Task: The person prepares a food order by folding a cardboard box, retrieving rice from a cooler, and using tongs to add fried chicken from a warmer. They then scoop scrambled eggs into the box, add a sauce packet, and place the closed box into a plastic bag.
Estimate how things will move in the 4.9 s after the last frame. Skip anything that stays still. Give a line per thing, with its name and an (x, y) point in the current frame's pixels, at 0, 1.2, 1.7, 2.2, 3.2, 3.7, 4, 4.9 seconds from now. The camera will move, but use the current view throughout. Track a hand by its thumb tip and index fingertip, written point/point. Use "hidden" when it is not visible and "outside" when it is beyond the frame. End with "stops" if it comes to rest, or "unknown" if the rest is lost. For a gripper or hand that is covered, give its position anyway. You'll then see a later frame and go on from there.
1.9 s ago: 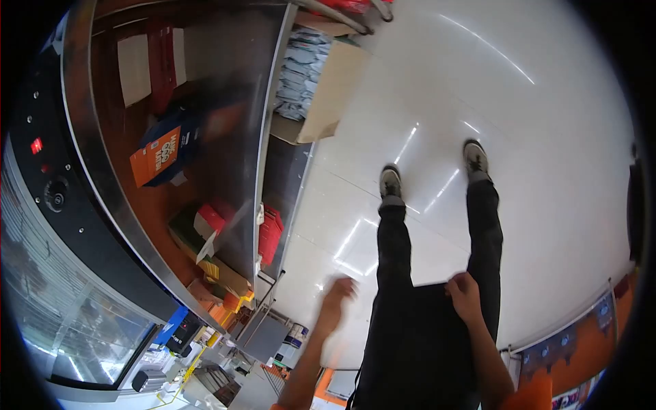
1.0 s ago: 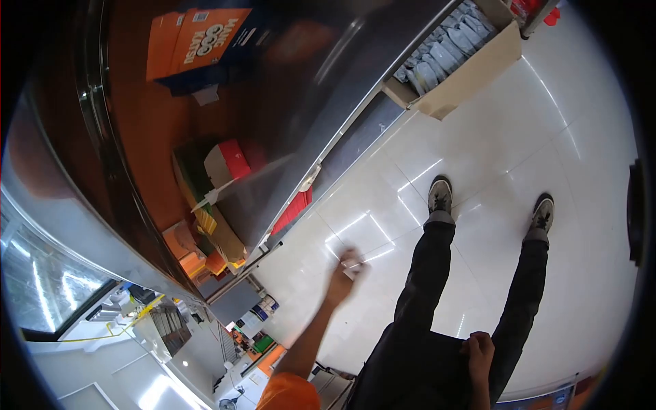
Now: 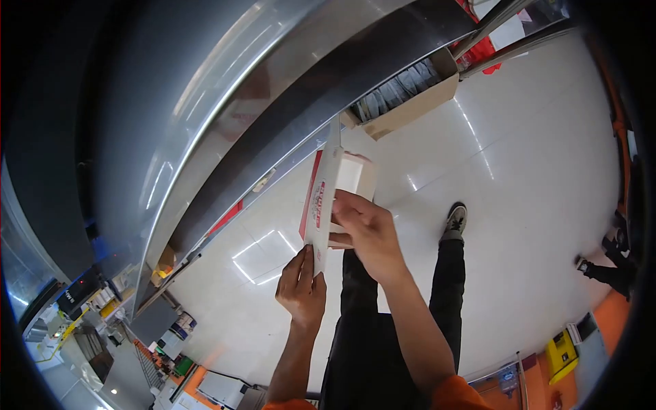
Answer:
red and white cardboard food box: (346, 195) (413, 225) (475, 267) (557, 345) hidden hidden hidden hidden
red and white cardboard food box: (322, 200) (232, 212) (221, 169) (153, 303) hidden hidden hidden hidden
left hand: (311, 267)/(310, 248) (208, 236)/(227, 213) (175, 206)/(189, 200) (501, 370)/(521, 327) unknown
right hand: (335, 209)/(330, 197) (461, 222)/(450, 221) (509, 279)/(500, 273) (586, 363)/(585, 336) unknown

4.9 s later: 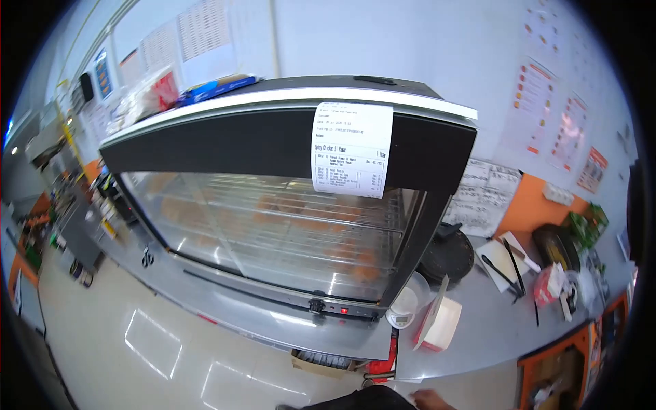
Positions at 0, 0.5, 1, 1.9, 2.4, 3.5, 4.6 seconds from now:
stack of white wrapping paper in a plastic sleeve: hidden hidden (141, 168) (141, 169) (116, 194) (128, 242) (128, 242)
blue cooler lid: hidden hidden (154, 162) (154, 162) (154, 162) (150, 138) hidden

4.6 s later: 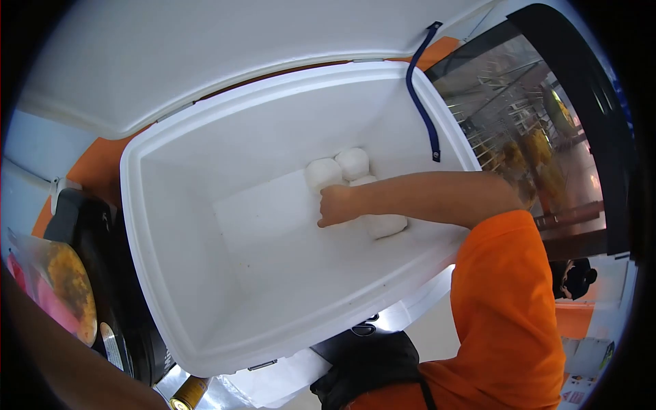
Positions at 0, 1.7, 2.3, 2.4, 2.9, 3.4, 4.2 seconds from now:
white wrapping paper sheet: hidden hidden outside outside (256, 402) outside (264, 397)
white wrapping paper sheet: hidden hidden outside outside outside outside (226, 404)
blue cooler lid: hidden (263, 36) (275, 157) (267, 189) (269, 220) stops
paper-wrapped rice ball: hidden hidden (506, 308) (470, 244) (350, 312) outside (279, 390)

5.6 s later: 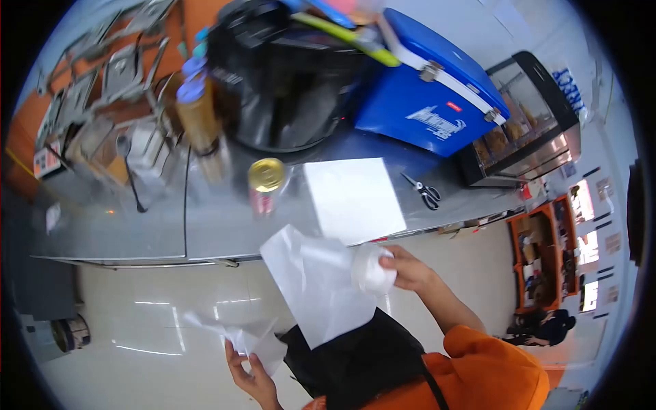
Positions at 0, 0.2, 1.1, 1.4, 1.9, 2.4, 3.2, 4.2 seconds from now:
white wrapping paper sheet: (318, 285) (454, 200) (449, 147) (435, 134) (439, 126) (467, 162) hidden hidden
white wrapping paper sheet: (244, 340) (427, 231) (430, 159) (414, 150) (419, 142) (449, 171) hidden hidden
paper-wrapped rice ball: (372, 269) (407, 219) (416, 198) (421, 198) (438, 194) (431, 198) (513, 256) (524, 187)
black-handled scissors: (423, 192) (423, 192) (423, 192) (423, 192) (423, 192) (403, 193) hidden hidden
left hand: (251, 354)/(247, 355) (335, 302)/(331, 308) (388, 214)/(378, 190) (376, 200)/(371, 181) (388, 204)/(388, 184) (383, 207)/(375, 173) (517, 246)/(510, 251) (529, 193)/(524, 190)
right hand: (381, 259)/(361, 254) (419, 202)/(401, 208) (419, 197)/(419, 189) (423, 196)/(423, 188) (443, 194)/(436, 186) (443, 190)/(429, 190) (522, 251)/(518, 251) (529, 191)/(524, 182)

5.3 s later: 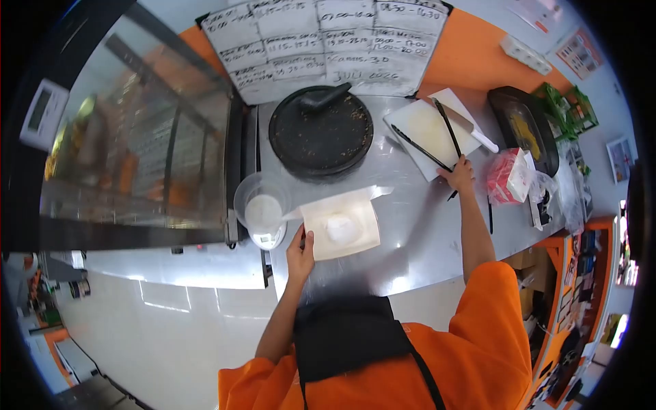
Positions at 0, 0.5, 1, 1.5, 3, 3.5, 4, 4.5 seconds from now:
black tongs: (436, 141) (466, 180) (347, 321) (415, 306) (442, 167) (445, 161) (404, 207) (402, 209)
printed order receipt: hidden hidden (21, 249) (327, 326) (427, 219) (422, 207) (403, 248) (399, 249)
left hand: (309, 235)/(304, 227) (241, 289)/(241, 281) (19, 248)/(20, 230) (325, 317)/(331, 304) (423, 214)/(421, 199) (422, 200)/(420, 186) (403, 246)/(392, 237) (380, 252)/(377, 243)
right hand: (438, 173)/(465, 156) (453, 207)/(457, 216) (331, 353)/(337, 354) (394, 324)/(394, 333) (443, 194)/(445, 196) (435, 186)/(439, 188) (410, 242)/(415, 239) (409, 245)/(414, 241)

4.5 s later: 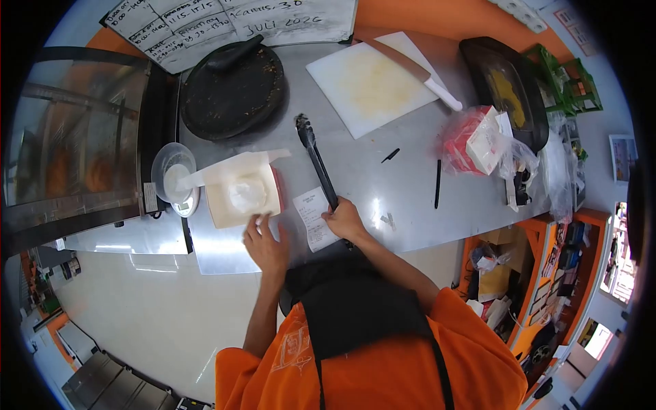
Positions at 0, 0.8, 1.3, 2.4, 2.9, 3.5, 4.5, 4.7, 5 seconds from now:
red and white cardboard food box: (243, 191) (282, 187) (294, 187) stops
black tongs: (320, 172) (359, 181) (387, 198) (361, 326) (356, 327) (369, 315) (379, 312) (402, 315) (278, 326)
printed order receipt: (315, 218) (335, 217) (340, 227) stops
sliding glass door of the food warmer: (63, 233) (63, 233) (63, 233) (63, 233) (66, 229) (71, 237) (58, 233) (52, 241) (38, 259)
left hand: (276, 224)/(271, 214) (316, 212)/(322, 205) (322, 236)/(317, 223) (116, 272)/(112, 259) (48, 228)/(44, 230) (56, 221)/(49, 219) (58, 231)/(46, 223) (55, 239)/(40, 243) (47, 244)/(30, 261)
right hand: (324, 214)/(331, 210) (345, 229)/(354, 226) (362, 241)/(369, 241) (324, 336)/(331, 326) (327, 334)/(331, 326) (352, 315)/(345, 324) (358, 318)/(353, 320) (374, 327)/(376, 319) (254, 371)/(303, 341)

